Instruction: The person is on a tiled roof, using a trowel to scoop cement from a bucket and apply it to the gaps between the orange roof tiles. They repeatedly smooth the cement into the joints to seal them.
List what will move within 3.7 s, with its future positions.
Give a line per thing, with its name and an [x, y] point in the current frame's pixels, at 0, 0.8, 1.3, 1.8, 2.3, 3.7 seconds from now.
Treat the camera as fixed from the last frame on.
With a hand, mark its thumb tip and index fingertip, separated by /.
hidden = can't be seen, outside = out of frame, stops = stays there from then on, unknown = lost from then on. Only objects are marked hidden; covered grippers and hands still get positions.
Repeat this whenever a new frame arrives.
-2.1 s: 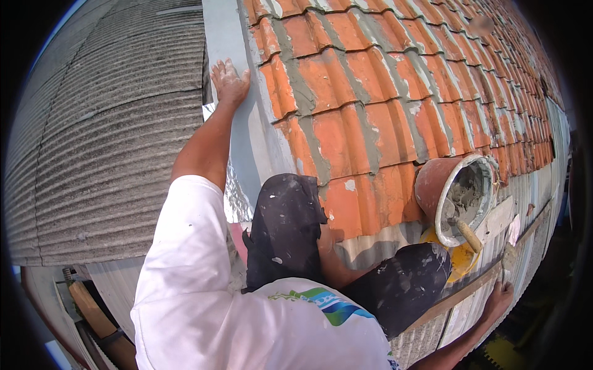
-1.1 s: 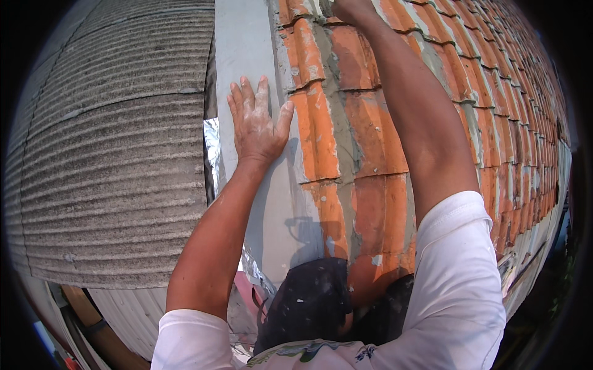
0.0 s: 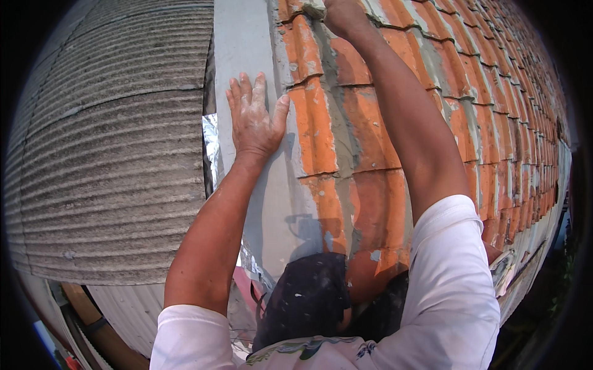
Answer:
cement-covered paintbrush: [316, 10] [324, 32] [340, 42] [340, 56] [341, 81] [341, 64]
right hand: [326, 21]/[327, 20] [341, 31]/[340, 30] [354, 34]/[353, 33] [356, 50]/[356, 50] [364, 77]/[359, 78] [357, 67]/[358, 67]

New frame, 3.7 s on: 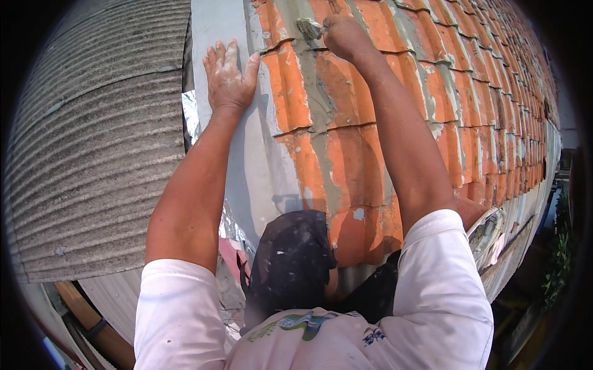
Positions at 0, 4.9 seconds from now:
cement-covered paintbrush: [312, 30] [344, 138]
right hand: [328, 31]/[329, 32] [370, 137]/[375, 139]

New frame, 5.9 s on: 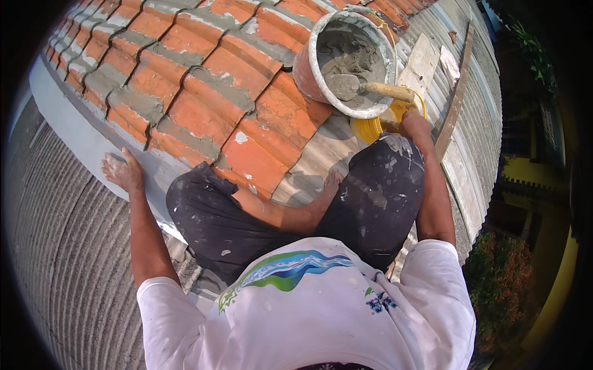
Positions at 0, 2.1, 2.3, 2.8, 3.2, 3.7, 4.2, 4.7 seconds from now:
cement-covered paintbrush: [397, 118] [168, 109] [168, 115] [156, 117] [151, 125] [159, 108] [171, 112] [154, 120]
right hand: [401, 123]/[405, 123] [177, 114]/[186, 113] [176, 114]/[187, 116] [162, 113]/[172, 111] [151, 112]/[155, 106] [167, 103]/[168, 99] [182, 114]/[188, 112] [167, 119]/[173, 116]

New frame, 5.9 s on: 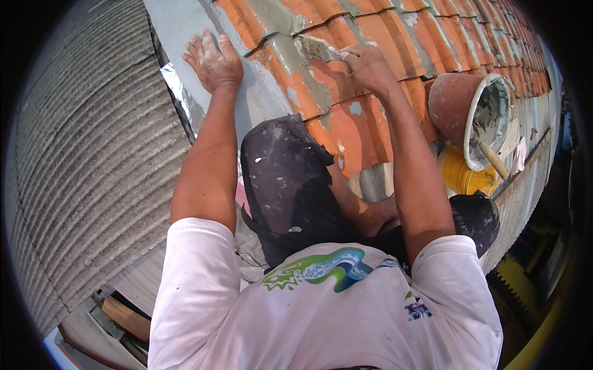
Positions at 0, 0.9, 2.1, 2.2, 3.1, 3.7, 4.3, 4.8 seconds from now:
cement-covered paintbrush: [321, 50] [307, 37] [326, 69] [310, 49] [333, 93] [337, 121] [334, 124] [349, 143]
right hand: [341, 56]/[338, 56] [327, 42]/[326, 45] [349, 72]/[347, 71] [332, 53]/[330, 50] [352, 102]/[349, 97] [358, 129]/[356, 142] [352, 134]/[347, 137] [363, 148]/[367, 149]

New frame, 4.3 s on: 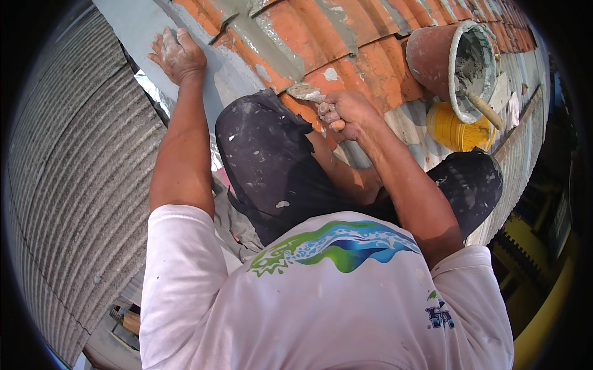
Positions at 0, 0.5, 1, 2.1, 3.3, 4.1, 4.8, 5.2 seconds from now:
cement-covered paintbrush: [309, 93] [329, 111] [311, 90] [546, 133] hidden outside hidden hidden
right hand: [329, 101]/[324, 105] [344, 113]/[349, 115] [329, 96]/[333, 101] [546, 165]/[546, 161] [544, 85]/[547, 84] outside unknown

